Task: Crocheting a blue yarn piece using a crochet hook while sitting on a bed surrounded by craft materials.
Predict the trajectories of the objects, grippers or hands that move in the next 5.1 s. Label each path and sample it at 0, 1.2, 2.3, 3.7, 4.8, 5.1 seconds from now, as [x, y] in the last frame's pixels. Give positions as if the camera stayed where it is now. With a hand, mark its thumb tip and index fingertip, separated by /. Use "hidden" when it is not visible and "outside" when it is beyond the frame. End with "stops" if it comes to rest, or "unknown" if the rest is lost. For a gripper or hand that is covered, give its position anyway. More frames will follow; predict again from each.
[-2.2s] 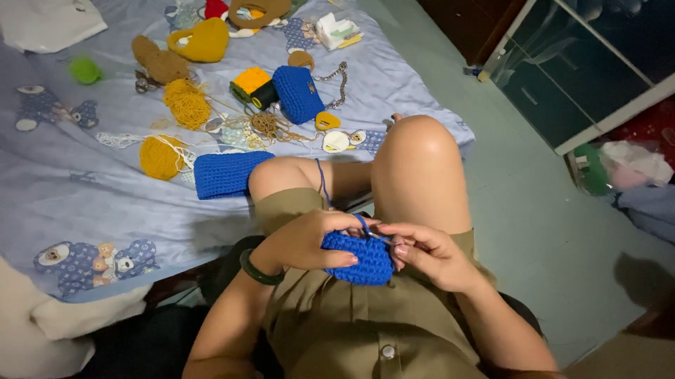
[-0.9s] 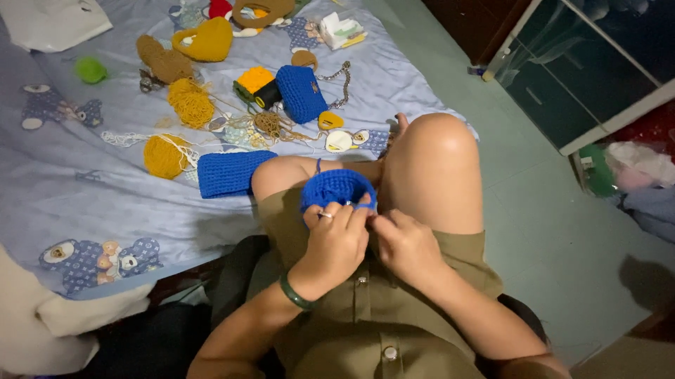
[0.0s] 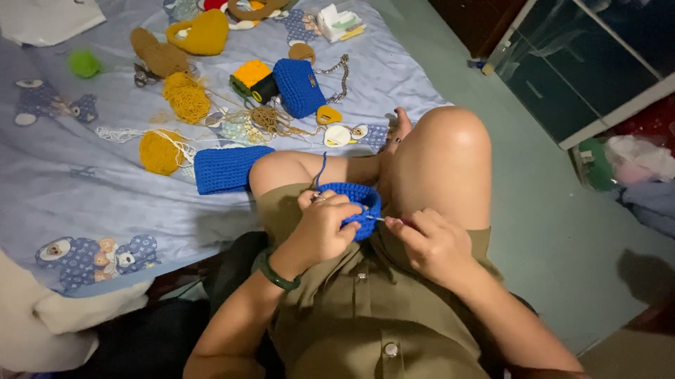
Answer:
small chunky blue crochet pouch: [352, 207] [373, 223] [357, 244] [359, 272] [368, 266] [359, 268]
metal crochet hook with pink handle: [384, 220] [378, 226] [387, 230] [393, 242] [380, 242] [386, 248]
left hand: [357, 228]/[361, 216] [365, 241]/[368, 224] [367, 243]/[355, 230] [364, 258]/[338, 247] [373, 262]/[355, 250] [352, 266]/[350, 256]
right hand: [401, 228]/[395, 229] [395, 242]/[378, 226] [402, 236]/[399, 237] [404, 248]/[393, 241] [399, 249]/[383, 238] [404, 257]/[385, 244]

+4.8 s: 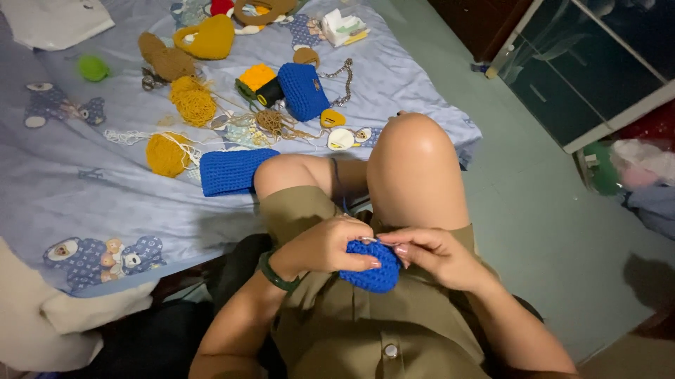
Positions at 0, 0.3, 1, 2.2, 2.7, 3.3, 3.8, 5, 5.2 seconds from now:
small chunky blue crochet pouch: [370, 266] [361, 269] [346, 201] [376, 244] [374, 241] [383, 233] [370, 239] [376, 265] [376, 269]
metal crochet hook with pink handle: [382, 243] [387, 249] [379, 224] [392, 236] [391, 234] [395, 228] [387, 233] [387, 244] [379, 247]
left hand: [375, 263]/[357, 250] [354, 267]/[352, 256] [372, 238]/[352, 232] [376, 252]/[370, 248] [374, 250]/[362, 246] [389, 241]/[386, 208] [389, 244]/[379, 222] [376, 256]/[353, 252] [382, 261]/[360, 254]
right hand: [401, 250]/[384, 239] [406, 258]/[387, 244] [403, 236]/[387, 231] [413, 247]/[393, 234] [405, 240]/[385, 224] [413, 241]/[397, 225] [396, 243]/[389, 228] [405, 247]/[381, 238] [393, 250]/[371, 238]

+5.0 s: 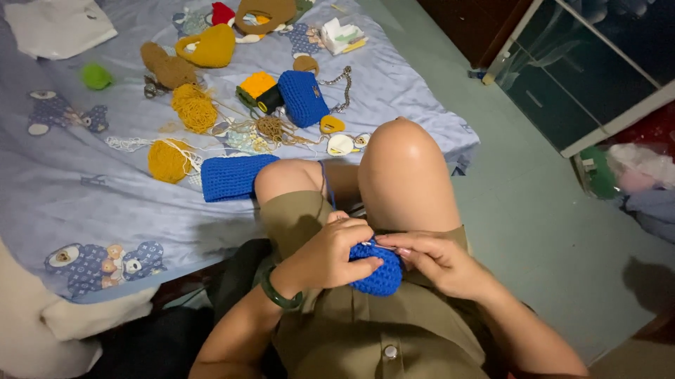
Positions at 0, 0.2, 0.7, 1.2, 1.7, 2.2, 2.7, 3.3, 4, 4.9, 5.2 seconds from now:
small chunky blue crochet pouch: [376, 268] [376, 272] [365, 261] [352, 215] [362, 214] [366, 224] [372, 248] [372, 236] [360, 264] [362, 278] [370, 267]
metal crochet hook with pink handle: [386, 247] [379, 250] [384, 255] [389, 233] [383, 224] [398, 247] [385, 233] [387, 228] [398, 246] [400, 257] [390, 248]
left hand: [376, 260]/[353, 255] [382, 264]/[360, 257] [365, 272]/[356, 259] [367, 243]/[356, 236] [369, 233]/[356, 222] [367, 250]/[366, 244] [376, 253]/[367, 242] [390, 236]/[376, 202] [370, 258]/[359, 245] [368, 268]/[353, 259] [377, 260]/[354, 254]
right hand: [404, 250]/[380, 241] [392, 253]/[370, 241] [417, 258]/[394, 254] [410, 244]/[396, 241] [392, 235]/[381, 221] [424, 251]/[407, 246] [404, 241]/[383, 227] [397, 235]/[386, 221] [426, 247]/[414, 246] [418, 258]/[402, 257] [400, 256]/[383, 239]

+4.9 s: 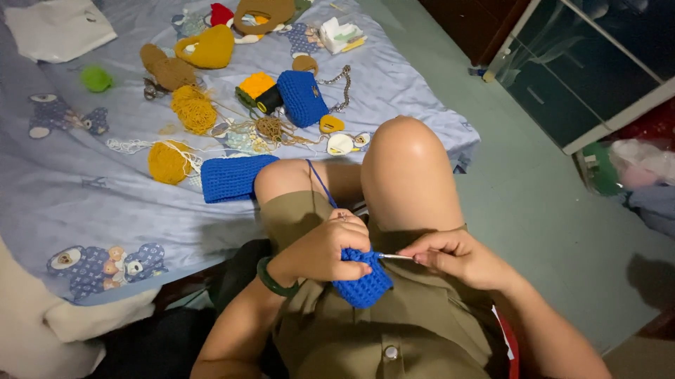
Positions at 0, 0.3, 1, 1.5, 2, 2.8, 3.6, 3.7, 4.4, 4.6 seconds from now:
small chunky blue crochet pouch: [363, 278] [371, 267] [361, 255] [343, 196] [359, 220] [367, 240] [378, 241] [377, 237] [355, 256] [354, 263]
metal crochet hook with pink handle: [401, 257] [391, 248] [382, 251] [373, 216] [392, 232] [382, 232] [392, 227] [390, 223] [390, 234] [392, 244]
left hand: [368, 268]/[354, 259] [377, 260]/[354, 254] [360, 256]/[357, 250] [378, 234]/[363, 226] [365, 244]/[368, 234] [362, 246]/[361, 245] [382, 238]/[382, 210] [386, 232]/[380, 195] [360, 254]/[356, 237] [358, 258]/[360, 244]
right hand: [419, 258]/[403, 256] [400, 255]/[384, 239] [413, 252]/[388, 250] [398, 237]/[377, 225] [422, 232]/[387, 226] [400, 245]/[383, 230] [404, 230]/[384, 215] [403, 233]/[390, 213] [409, 237]/[400, 237] [417, 244]/[407, 246]

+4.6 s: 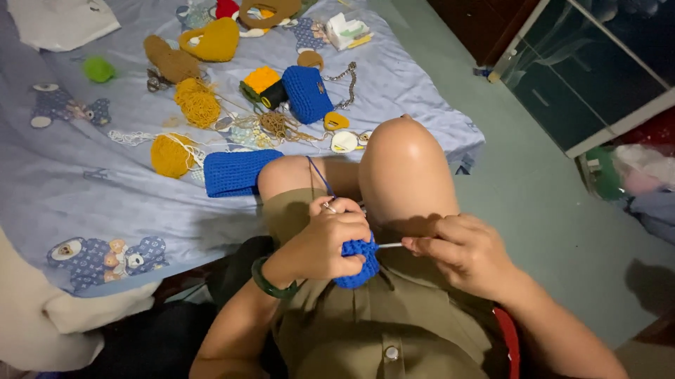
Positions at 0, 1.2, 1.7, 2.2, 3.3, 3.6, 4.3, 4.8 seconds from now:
small chunky blue crochet pouch: [358, 262] [476, 263] [514, 258] [547, 254] [460, 224] [467, 229] [485, 228] [498, 232]
metal crochet hook with pink handle: [398, 244] [558, 257] [602, 252] [641, 247] [519, 220] [529, 221] [549, 220] [568, 231]
wide blue crocheted bag body: [238, 173] [238, 173] [238, 173] [239, 154] [327, 151] [357, 150] [337, 150] [328, 123]
left hand: [361, 258]/[364, 243] [341, 212]/[334, 205] [309, 181]/[312, 182] [280, 142]/[295, 134] unknown
right hand: [423, 245]/[412, 247] [563, 270]/[557, 248] unknown

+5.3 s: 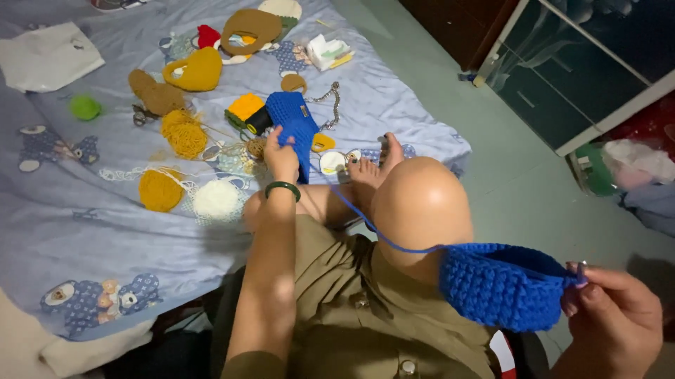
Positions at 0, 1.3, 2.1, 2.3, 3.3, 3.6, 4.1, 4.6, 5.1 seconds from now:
small chunky blue crochet pouch: [502, 286] [463, 287] [369, 243] [342, 270] [335, 300] [366, 288] [371, 295] [355, 271] [340, 233]
metal crochet hook with pink handle: [580, 275] [513, 283] [392, 241] [353, 242] [358, 279] [376, 277] [392, 279] [395, 281] [385, 250]
wide blue crocheted bag body: [298, 151] [326, 115] [368, 108] stops
left hand: [289, 140]/[282, 126] [310, 153]/[321, 158] unknown
right hand: [584, 290]/[579, 270] [527, 297]/[513, 280] [409, 251]/[395, 238] [372, 247]/[356, 237] [376, 285]/[358, 273] [396, 287]/[378, 270] [411, 289]/[397, 277] [426, 287]/[390, 281] [392, 259]/[387, 243]

